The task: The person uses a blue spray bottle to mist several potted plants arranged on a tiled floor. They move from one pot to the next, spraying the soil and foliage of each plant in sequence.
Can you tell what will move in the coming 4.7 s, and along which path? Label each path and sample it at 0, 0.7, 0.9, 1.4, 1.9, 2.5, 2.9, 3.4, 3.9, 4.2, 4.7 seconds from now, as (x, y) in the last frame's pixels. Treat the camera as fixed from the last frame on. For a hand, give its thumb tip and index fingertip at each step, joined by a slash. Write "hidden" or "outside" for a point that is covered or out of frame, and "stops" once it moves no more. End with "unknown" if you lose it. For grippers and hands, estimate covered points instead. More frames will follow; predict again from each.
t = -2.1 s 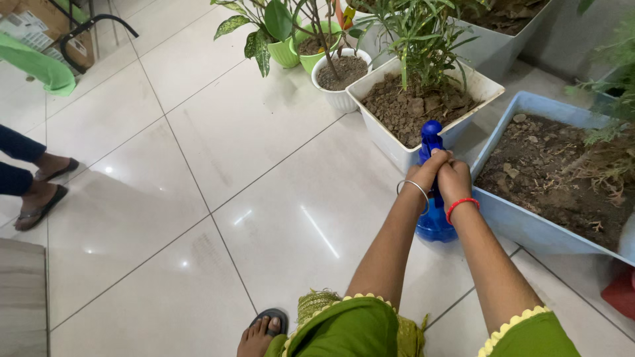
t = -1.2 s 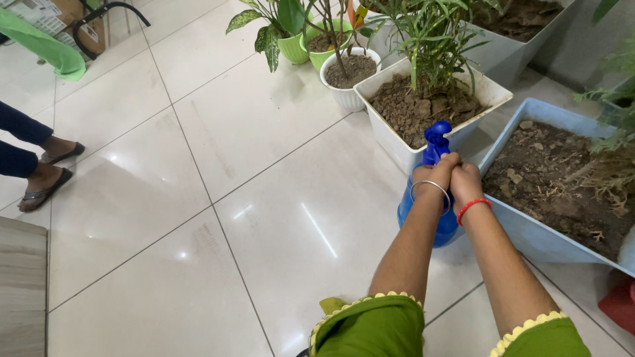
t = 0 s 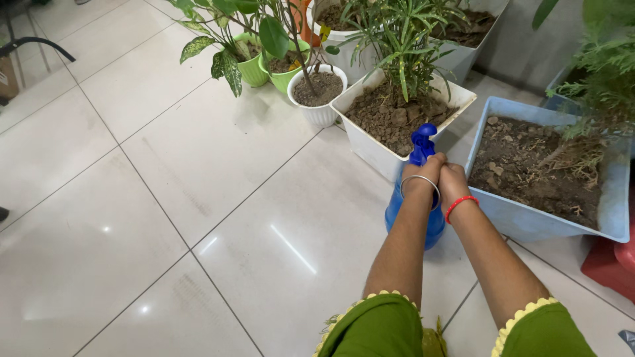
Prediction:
blue pump spray bottle: (417, 196) (420, 195) (420, 198) (430, 203) (424, 199) (428, 198) (429, 200) (438, 203) (420, 200) (409, 197) (418, 200)
left hand: (442, 156)/(433, 169) (448, 153)/(440, 164) (448, 156)/(439, 166) (455, 157)/(444, 170) (455, 153)/(439, 169) (455, 155)/(437, 171) (457, 160)/(444, 171) (461, 161)/(448, 172) (450, 159)/(434, 176) (435, 161)/(423, 172) (421, 152)/(416, 173)
right hand: (432, 155)/(425, 164) (439, 155)/(428, 162) (437, 155)/(427, 163) (443, 159)/(432, 169) (443, 147)/(431, 164) (444, 150)/(429, 167) (443, 158)/(429, 167) (447, 161)/(434, 170) (439, 156)/(427, 170) (423, 161)/(412, 167) (429, 158)/(417, 172)

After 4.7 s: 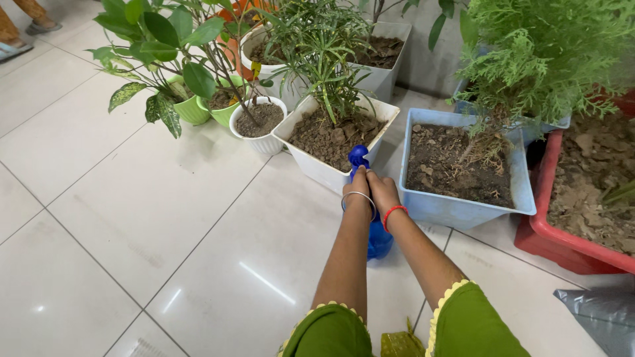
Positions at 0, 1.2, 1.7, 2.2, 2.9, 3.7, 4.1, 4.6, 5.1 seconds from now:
blue pump spray bottle: (368, 210) (362, 211) (362, 215) (365, 217) (373, 214) (369, 216) (365, 216) (359, 217) (354, 215)
left hand: (362, 166)/(363, 185) (361, 170)/(356, 187) (341, 162)/(352, 188) (338, 161)/(358, 171) (349, 156)/(365, 176) (349, 160)/(358, 188) (364, 170)/(358, 188) (360, 167)/(350, 192) (362, 171)/(349, 190)
right hand: (369, 170)/(362, 185) (362, 175)/(353, 187) (361, 173)/(357, 190) (359, 171)/(355, 188) (367, 170)/(365, 186) (363, 173)/(361, 190) (365, 177)/(358, 187) (362, 173)/(354, 191) (358, 180)/(352, 193)

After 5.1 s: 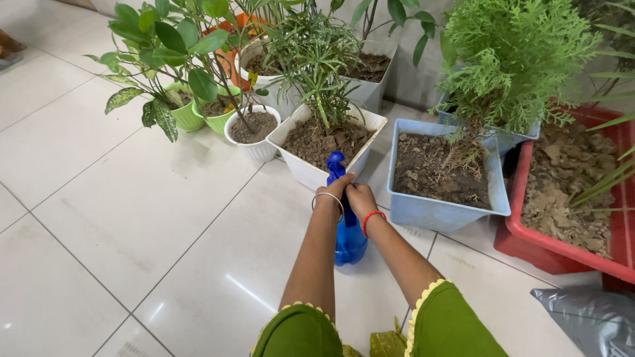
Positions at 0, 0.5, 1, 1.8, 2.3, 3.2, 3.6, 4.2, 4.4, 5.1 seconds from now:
blue pump spray bottle: (344, 215) (346, 215) (344, 208) (347, 206) (354, 201) (355, 207) (358, 205) (354, 205) stops
left hand: (352, 173)/(339, 192) (352, 172)/(344, 192) (349, 165)/(354, 187) (354, 170)/(360, 188) (356, 156)/(367, 175) (370, 168)/(371, 177) (373, 166)/(370, 179) (367, 165)/(368, 172) (367, 162)/(366, 176) (363, 164)/(364, 177)
right hand: (348, 182)/(342, 195) (352, 178)/(343, 192) (355, 179)/(347, 191) (349, 176)/(348, 196) (362, 157)/(358, 177) (360, 166)/(358, 177) (361, 162)/(358, 176) (357, 164)/(354, 174) stops

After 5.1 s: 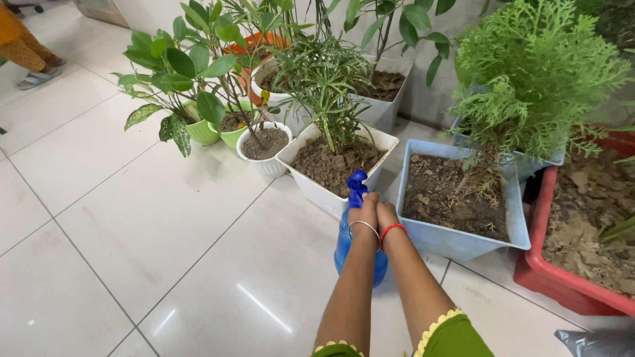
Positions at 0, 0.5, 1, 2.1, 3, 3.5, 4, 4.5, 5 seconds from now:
left hand: (375, 194)/(375, 207) (370, 188)/(369, 199) (366, 195)/(365, 202) (368, 190)/(365, 202) (374, 197)/(370, 204) (365, 194)/(360, 205) (366, 195)/(364, 202) (371, 191)/(369, 199) (385, 188)/(383, 197)

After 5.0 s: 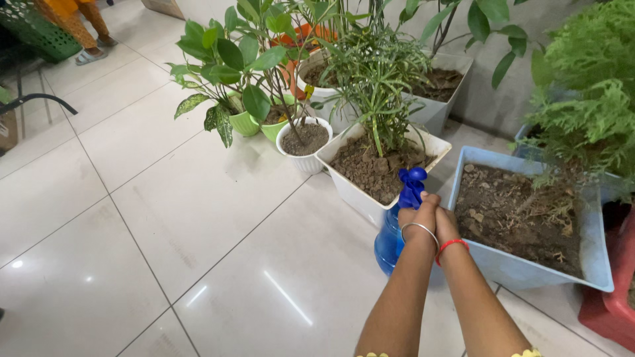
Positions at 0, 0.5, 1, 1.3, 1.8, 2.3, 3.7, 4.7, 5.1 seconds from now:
blue pump spray bottle: (404, 231) (408, 222) (412, 225) (411, 230) (431, 262) (489, 304) (558, 342) (525, 341) (513, 336)
left hand: (436, 197)/(431, 206) (443, 193)/(422, 202) (448, 200)/(418, 201) (444, 206)/(409, 198) (440, 223)/(435, 207) (560, 200)/(552, 178) (603, 324)/(632, 294) (539, 304)/(553, 258) (509, 308)/(535, 255)
right hand: (425, 194)/(420, 209) (437, 191)/(427, 205) (439, 191)/(427, 204) (432, 195)/(423, 204) (440, 244)/(429, 259) (506, 302)/(485, 317) (598, 322)/(568, 313) (532, 298)/(521, 309) (522, 293)/(504, 304)

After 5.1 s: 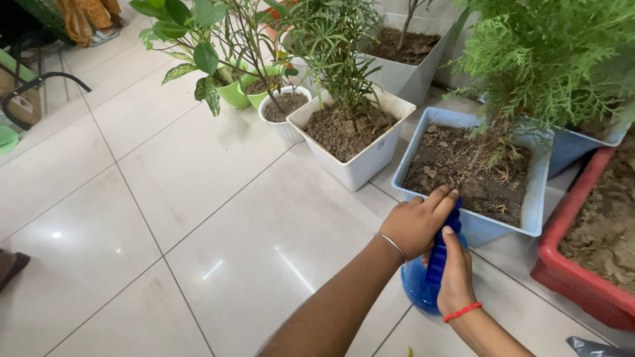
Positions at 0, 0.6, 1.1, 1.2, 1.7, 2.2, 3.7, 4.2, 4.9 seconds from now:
blue pump spray bottle: (433, 266) (444, 266) (468, 275) (479, 291) (540, 315) (541, 308) (555, 321) (560, 322) (542, 313)
left hand: (431, 242)/(453, 192) (453, 207)/(453, 180) (494, 232)/(493, 192) (514, 240)/(503, 194) (601, 295)/(574, 304) (587, 271)/(580, 292) (620, 251)/(596, 284) (588, 243)/(583, 270) (575, 238)/(564, 269)
right hand: (448, 230)/(432, 240) (459, 242)/(446, 246) (512, 273)/(486, 276) (538, 285)/(509, 284) (544, 321)/(549, 303) outside/(634, 339) (557, 296)/(588, 282) (557, 296)/(582, 277) (542, 292)/(566, 271)

